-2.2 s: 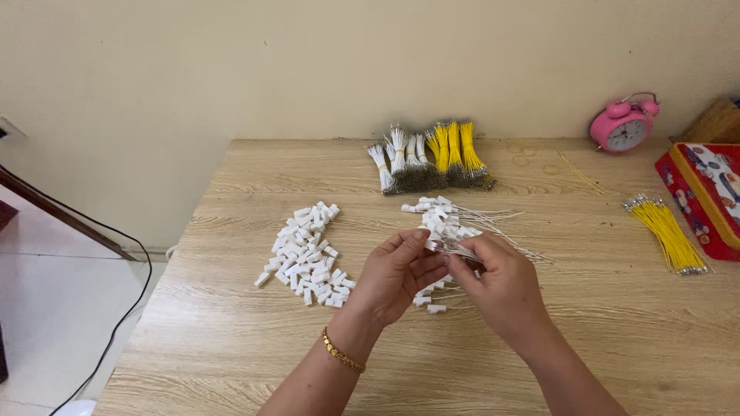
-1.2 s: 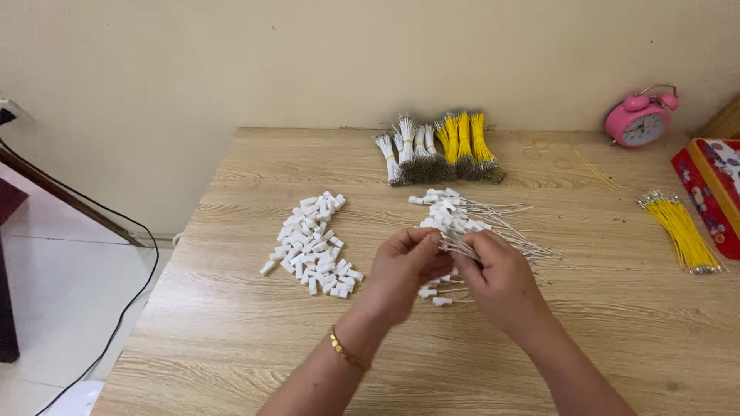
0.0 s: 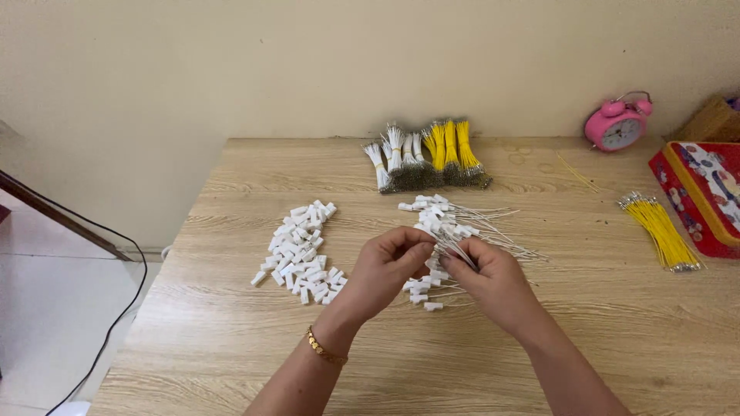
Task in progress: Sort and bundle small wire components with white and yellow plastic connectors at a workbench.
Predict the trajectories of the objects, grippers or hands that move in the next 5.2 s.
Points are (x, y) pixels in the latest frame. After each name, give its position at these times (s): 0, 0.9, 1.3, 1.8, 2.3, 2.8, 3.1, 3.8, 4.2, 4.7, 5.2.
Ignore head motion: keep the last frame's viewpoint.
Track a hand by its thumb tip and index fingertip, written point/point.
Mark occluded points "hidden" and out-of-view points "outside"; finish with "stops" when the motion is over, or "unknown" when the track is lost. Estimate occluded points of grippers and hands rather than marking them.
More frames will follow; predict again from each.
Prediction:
bunch of white wires: (459, 252) (460, 251) (455, 249) (451, 251) (464, 235) (475, 244) (476, 256) (468, 265) (454, 266) (450, 270) (457, 269)
left hand: (428, 247)/(432, 241) (419, 249)/(427, 234) (418, 251)/(422, 245) (429, 250)/(429, 247) (335, 211)/(328, 210) (351, 240)/(352, 242) (337, 232)/(342, 232) (352, 243)/(346, 240) (386, 252)/(397, 244) (401, 265)/(410, 262) (399, 256)/(413, 258)
right hand: (449, 265)/(446, 265) (454, 260)/(446, 262) (455, 263)/(445, 262) (446, 261)/(445, 266) (468, 250)/(458, 240) (460, 257)/(456, 250) (459, 268)/(453, 258) (453, 274)/(447, 276) (444, 276)/(442, 275) (440, 282)/(440, 277) (446, 279)/(445, 276)

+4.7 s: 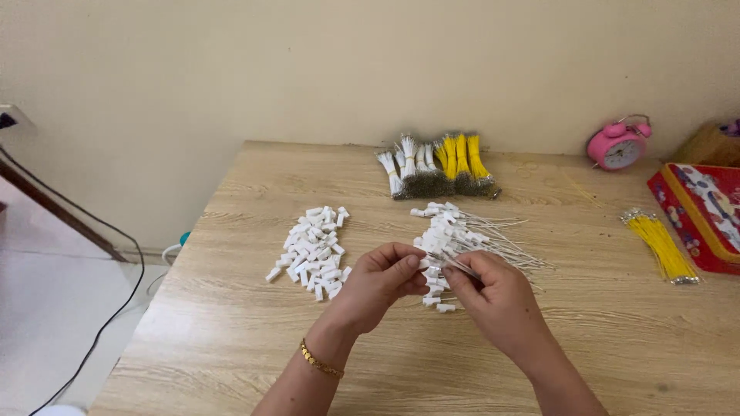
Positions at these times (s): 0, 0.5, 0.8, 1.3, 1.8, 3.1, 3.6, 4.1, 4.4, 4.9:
left hand: (412, 260)/(421, 257) (410, 251)/(423, 254) (414, 257)/(426, 258) (418, 262)/(426, 263) (416, 257)/(419, 261) (423, 264)/(430, 260) (428, 274)/(433, 271) (429, 274)/(433, 265) (417, 265)/(420, 256) (418, 267)/(420, 261)

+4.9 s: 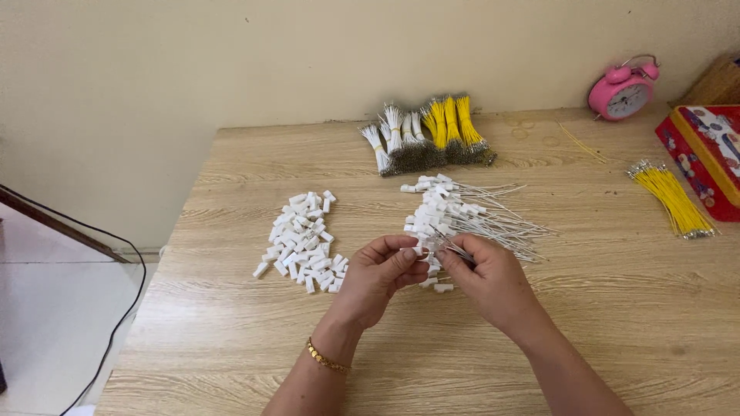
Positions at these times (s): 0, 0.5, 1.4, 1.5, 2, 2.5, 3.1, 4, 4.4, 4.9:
bunch of white wires: (457, 250) (452, 250) (467, 222) (469, 223) (468, 246) (452, 248) (452, 250) (448, 247) (461, 233) (471, 240)
white plastic connector: hidden hidden hidden hidden (406, 235) (416, 243) (419, 243) (427, 248) hidden hidden
left hand: (408, 251)/(411, 243) (414, 253)/(416, 245) (359, 274)/(354, 261) (357, 267)/(354, 261) (409, 239)/(408, 222) (403, 236)/(405, 232) (404, 240)/(406, 234) (419, 246)/(415, 242) (354, 258)/(351, 246) (356, 250)/(353, 247)
right hand: (446, 257)/(440, 260) (443, 261)/(438, 265) (469, 237)/(458, 232) (467, 238)/(454, 228) (452, 253)/(446, 251) (445, 260)/(438, 258) (446, 262)/(440, 259) (442, 257)/(441, 258) (462, 239)/(456, 238) (456, 246)/(454, 246)

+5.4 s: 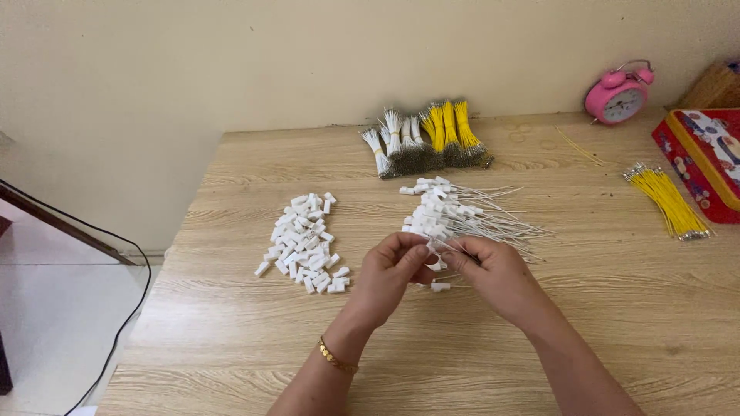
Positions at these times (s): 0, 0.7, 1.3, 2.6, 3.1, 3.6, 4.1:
bunch of white wires: (457, 251) (452, 254) (446, 257) (470, 242) (453, 253) stops
white plastic connector: hidden hidden hidden hidden (409, 243) (420, 251) (427, 252)
left hand: (422, 248)/(424, 241) (416, 248)/(424, 253) (416, 245)/(423, 256) (372, 267)/(372, 258) (393, 236)/(403, 232) (413, 250)/(412, 242) (421, 252)/(421, 242)
right hand: (450, 261)/(445, 260) (448, 267)/(448, 270) (444, 267)/(440, 269) (456, 252)/(450, 243) (444, 264)/(439, 261) stops

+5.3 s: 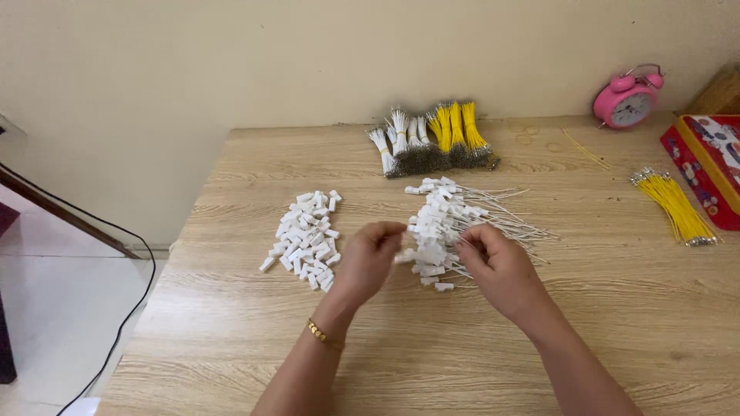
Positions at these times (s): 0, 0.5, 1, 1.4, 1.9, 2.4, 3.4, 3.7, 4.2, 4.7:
bunch of white wires: (466, 242) (463, 254) (457, 250) (462, 241) (469, 250) (470, 251) (449, 252) (463, 235) (466, 245) (460, 251)
left hand: (401, 246)/(408, 232) (431, 252)/(433, 243) (429, 247)/(431, 240) (432, 247)/(435, 247) (421, 255)/(427, 242) (419, 253)/(427, 244) (398, 257)/(394, 234) (337, 256)/(337, 256) (419, 245)/(425, 235) (415, 238)/(420, 226)
right hand: (461, 251)/(460, 246) (450, 263)/(448, 259) (452, 255)/(447, 266) (455, 246)/(450, 245) (462, 259)/(456, 260) (459, 260)/(456, 261) (450, 256)/(447, 261) (465, 243)/(455, 235) (457, 254)/(454, 252) (453, 261)/(446, 258)

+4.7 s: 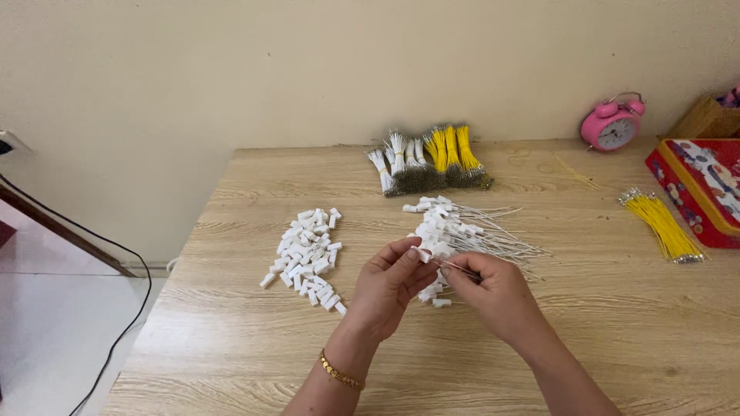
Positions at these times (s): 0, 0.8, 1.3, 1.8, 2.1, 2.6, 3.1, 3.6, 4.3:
white plastic connector: (341, 309) (341, 309) (351, 304) (361, 300) (410, 260) (431, 260) (435, 266) (428, 265) (427, 261)
left hand: (413, 253)/(418, 242) (420, 266)/(422, 257) (398, 270)/(392, 234) (363, 306)/(368, 295) (417, 272)/(411, 241) (418, 254)/(420, 251) (421, 263)/(421, 261) (424, 266)/(423, 263) (432, 260)/(422, 259)
right hand: (450, 276)/(442, 273) (445, 279)/(441, 281) (449, 265)/(442, 264) (450, 268)/(441, 258) (447, 275)/(441, 269) (454, 283)/(451, 279) (449, 281)/(449, 279) (442, 282)/(442, 284) (448, 276)/(443, 278)

